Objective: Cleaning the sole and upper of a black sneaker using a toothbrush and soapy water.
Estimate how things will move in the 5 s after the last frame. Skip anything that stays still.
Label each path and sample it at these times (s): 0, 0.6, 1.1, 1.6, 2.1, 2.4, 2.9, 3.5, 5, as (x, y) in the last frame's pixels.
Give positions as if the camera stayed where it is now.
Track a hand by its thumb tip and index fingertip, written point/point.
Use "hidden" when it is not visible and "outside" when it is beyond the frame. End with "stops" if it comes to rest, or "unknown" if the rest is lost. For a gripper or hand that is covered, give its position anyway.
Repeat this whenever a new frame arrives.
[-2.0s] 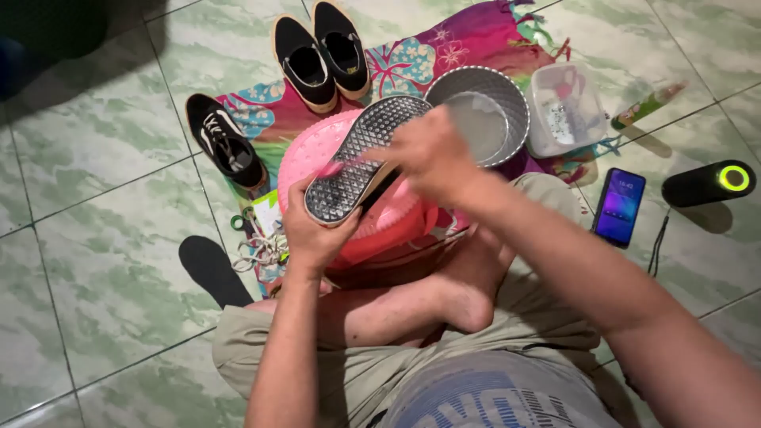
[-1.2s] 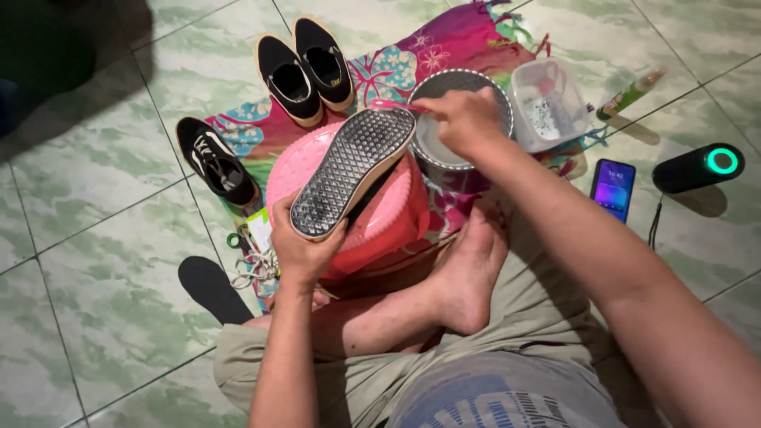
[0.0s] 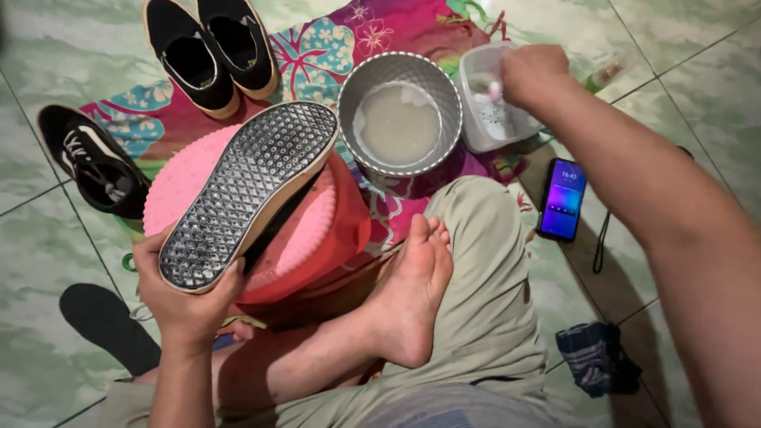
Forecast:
pink toothbrush: (496, 88) (505, 115) (534, 120) (547, 127) (306, 242) (274, 248) (257, 235) (233, 211) (353, 153)
left hand: (236, 262)/(174, 235) (234, 255)/(170, 226) (233, 252)/(170, 227) (241, 256)/(180, 215) (259, 262)/(185, 228) (259, 262)/(185, 226) (254, 262)/(185, 228) (252, 260)/(184, 226) (253, 256)/(183, 222)
right hand: (514, 80)/(521, 81) (533, 106)/(526, 105) (552, 153)/(549, 134) (553, 168)/(557, 146) (350, 268)/(332, 259) (328, 272)/(305, 271) (314, 245)/(287, 244) (301, 231)/(253, 217) (381, 179)/(361, 160)

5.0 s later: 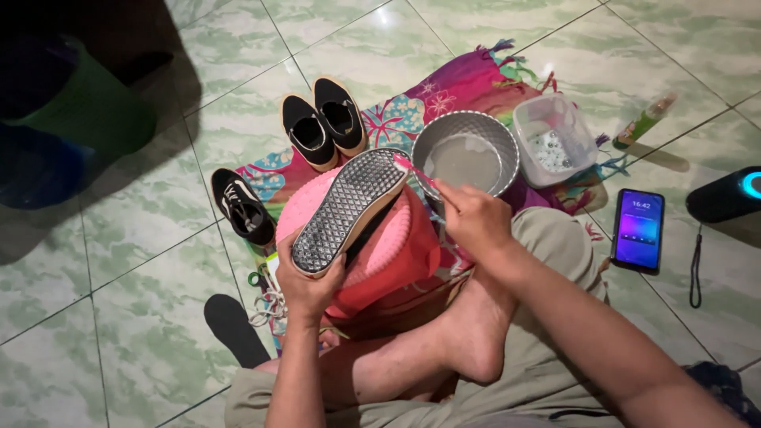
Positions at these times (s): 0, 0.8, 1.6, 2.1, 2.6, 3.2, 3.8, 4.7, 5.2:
pink toothbrush: (426, 180) (410, 157) (393, 165) (368, 172) (364, 166) (387, 159) (393, 167) (407, 170) (417, 174)
right hand: (449, 199)/(432, 185) (430, 172)/(415, 159) (426, 177)/(401, 165) (404, 193)/(380, 178) (393, 184)/(374, 173) (411, 185)/(397, 166) (421, 187)/(400, 172) (434, 190)/(413, 174) (444, 194)/(424, 178)

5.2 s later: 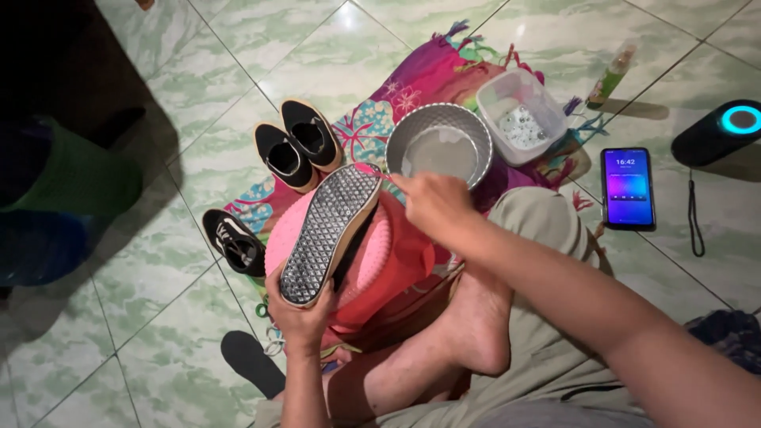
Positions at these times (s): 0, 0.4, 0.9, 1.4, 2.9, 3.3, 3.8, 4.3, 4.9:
pink toothbrush: (384, 176) (394, 184) (391, 167) (383, 180) (328, 251) (338, 281) (347, 252) (327, 269) (298, 244)
right hand: (414, 190)/(393, 178) (422, 198)/(402, 189) (411, 180)/(396, 170) (408, 199)/(393, 187) (380, 274)/(352, 261) (409, 292)/(382, 280) (390, 273)/(363, 260) (371, 288)/(346, 276) (337, 262)/(311, 246)

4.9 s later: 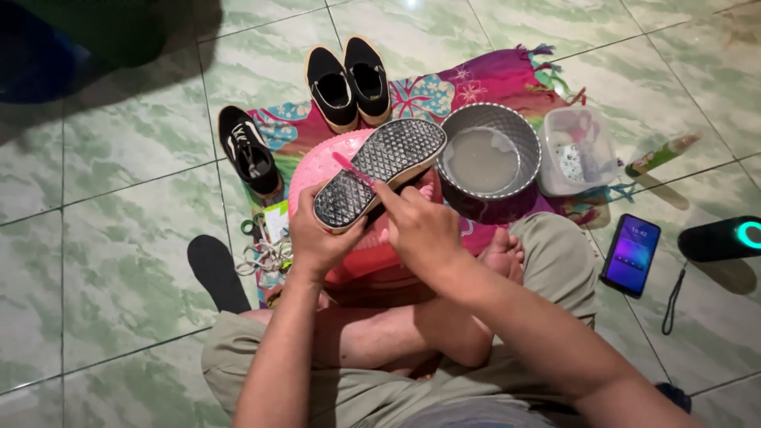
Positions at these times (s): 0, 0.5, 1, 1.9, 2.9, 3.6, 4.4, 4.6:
pink toothbrush: (361, 176) (353, 196) (371, 224) (372, 230) (366, 199) (363, 239) (398, 227) (402, 198)
right hand: (390, 209)/(374, 183) (392, 232)/(367, 204) (412, 265)/(386, 231) (415, 266)/(385, 231) (403, 230)/(382, 202) (405, 279)/(381, 247) (434, 267)/(406, 236) (431, 238)/(411, 216)

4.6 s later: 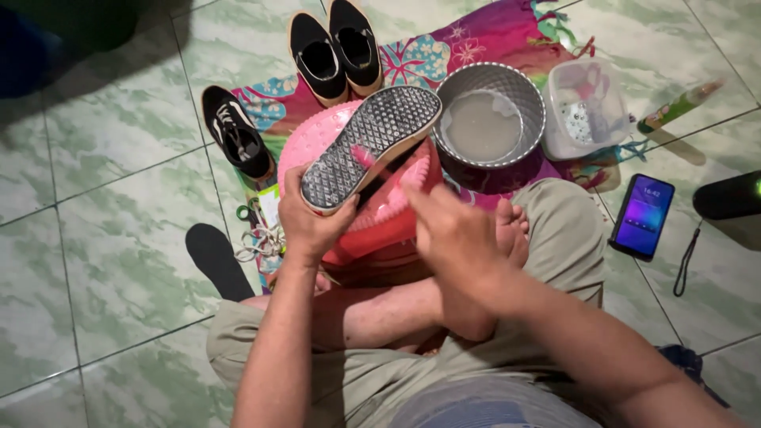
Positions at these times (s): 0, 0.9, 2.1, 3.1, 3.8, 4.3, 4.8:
pink toothbrush: (386, 174) (370, 136) (437, 116) (595, 117) (585, 108) (633, 115) (659, 133)
left hand: (359, 201)/(314, 169) (358, 204)/(313, 169) (351, 204)/(304, 171) (346, 200)/(311, 168) stops
right hand: (419, 214)/(396, 192) (403, 168)/(383, 143) (453, 154)/(441, 136) (618, 124)/(612, 117) (603, 111)/(600, 109) (651, 150)/(650, 139) (655, 170)/(667, 161)

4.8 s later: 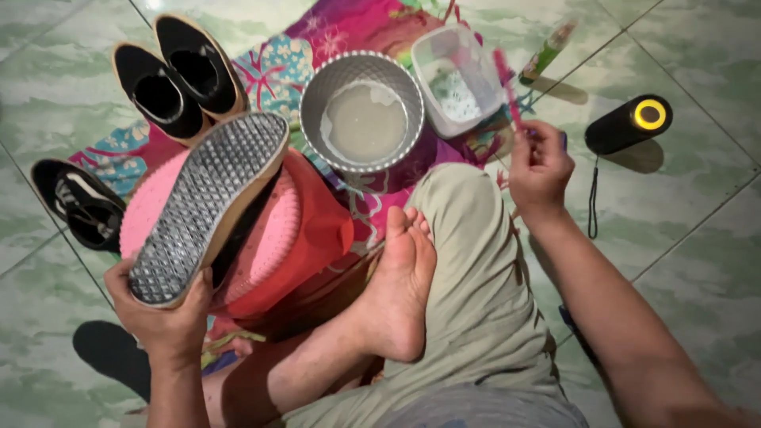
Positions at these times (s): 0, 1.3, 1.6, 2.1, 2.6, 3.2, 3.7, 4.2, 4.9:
black sneaker with waffle sole: (210, 208) (213, 218) (214, 221) (214, 221) (208, 217) (207, 220) (205, 216) (199, 220) (196, 217)
pink toothbrush: (511, 99) (284, 145) (299, 157) (265, 140) (239, 173) (223, 229) (200, 232) (172, 304) (143, 327)
left hand: (204, 274)/(142, 262) (223, 281)/(142, 260) (227, 281)/(145, 260) (227, 279)/(150, 257) (221, 279)/(144, 256) stops
right hand: (519, 136)/(526, 125) (319, 173)/(296, 154) (331, 180)/(313, 168) (284, 154)/(269, 147) (280, 195)/(253, 178) (275, 255)/(255, 248) (256, 258)/(223, 240) (243, 329)/(202, 317) (214, 331)/(169, 333)

